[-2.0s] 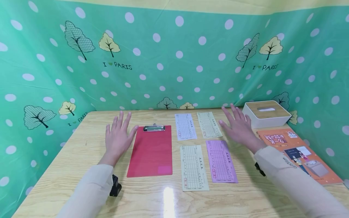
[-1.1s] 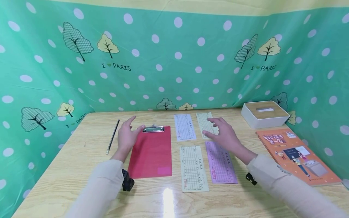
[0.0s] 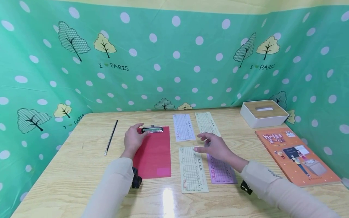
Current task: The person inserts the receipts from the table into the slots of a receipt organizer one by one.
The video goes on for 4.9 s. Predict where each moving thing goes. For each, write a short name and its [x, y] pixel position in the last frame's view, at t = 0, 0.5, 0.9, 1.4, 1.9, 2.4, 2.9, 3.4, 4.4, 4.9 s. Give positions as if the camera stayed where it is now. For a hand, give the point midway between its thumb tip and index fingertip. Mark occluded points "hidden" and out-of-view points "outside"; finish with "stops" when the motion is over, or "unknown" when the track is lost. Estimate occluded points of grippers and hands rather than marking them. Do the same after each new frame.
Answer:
left hand: [142, 128] [146, 130] [147, 129] [147, 130] [147, 131] [146, 133] stops
right hand: [194, 144] [193, 148] [194, 150] [193, 152] [191, 152] [193, 157] [191, 158] stops

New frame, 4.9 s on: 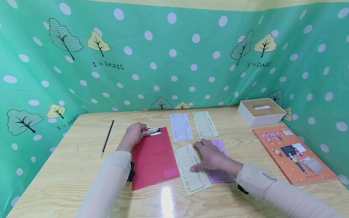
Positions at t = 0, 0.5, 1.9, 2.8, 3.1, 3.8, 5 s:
pale yellow receipt: [192, 169] [192, 169] [193, 167] [193, 166] [193, 166] [194, 163] [176, 156]
right hand: [190, 159] [190, 159] [191, 159] [192, 164] [193, 165] [197, 157] [180, 151]

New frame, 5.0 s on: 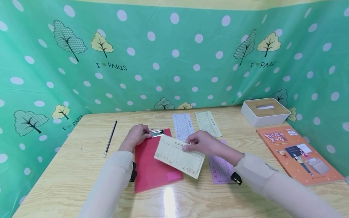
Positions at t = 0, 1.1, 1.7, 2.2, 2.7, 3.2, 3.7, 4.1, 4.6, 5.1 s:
pale yellow receipt: [179, 156] [158, 162] [158, 160] [158, 161] [157, 157] [156, 149] [154, 144] stops
right hand: [183, 151] [166, 157] [163, 156] [163, 159] [163, 154] [160, 148] [160, 144] stops

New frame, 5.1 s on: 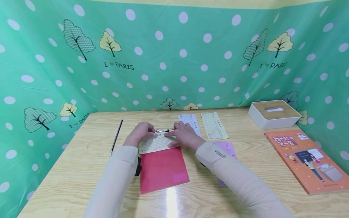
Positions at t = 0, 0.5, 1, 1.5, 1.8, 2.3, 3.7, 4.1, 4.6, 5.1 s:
right hand: [164, 142] [164, 142] [164, 141] [164, 142] [165, 142] [164, 142] [175, 144] [192, 141] [218, 136] [234, 150]

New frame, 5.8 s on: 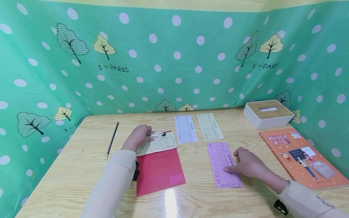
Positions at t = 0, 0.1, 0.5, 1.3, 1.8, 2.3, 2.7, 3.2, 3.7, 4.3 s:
pink receipt: [224, 164] [225, 165] [222, 168] [225, 169] [225, 169] [223, 166] [223, 164] [223, 164] [223, 166] [216, 164]

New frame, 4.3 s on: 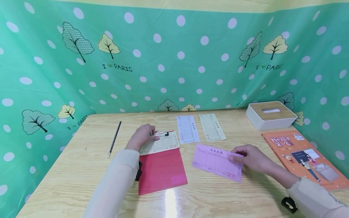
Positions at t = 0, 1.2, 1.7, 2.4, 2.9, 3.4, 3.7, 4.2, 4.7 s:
red clipboard: [160, 162] [161, 170] [161, 172] [161, 169] [161, 168] [160, 166] [160, 164] stops
pink receipt: [218, 162] [174, 151] [165, 154] [160, 154] [160, 153] [159, 151] [159, 149] stops
right hand: [228, 160] [181, 144] [172, 146] [165, 144] [167, 144] [167, 143] [167, 143] [167, 141] [167, 140]

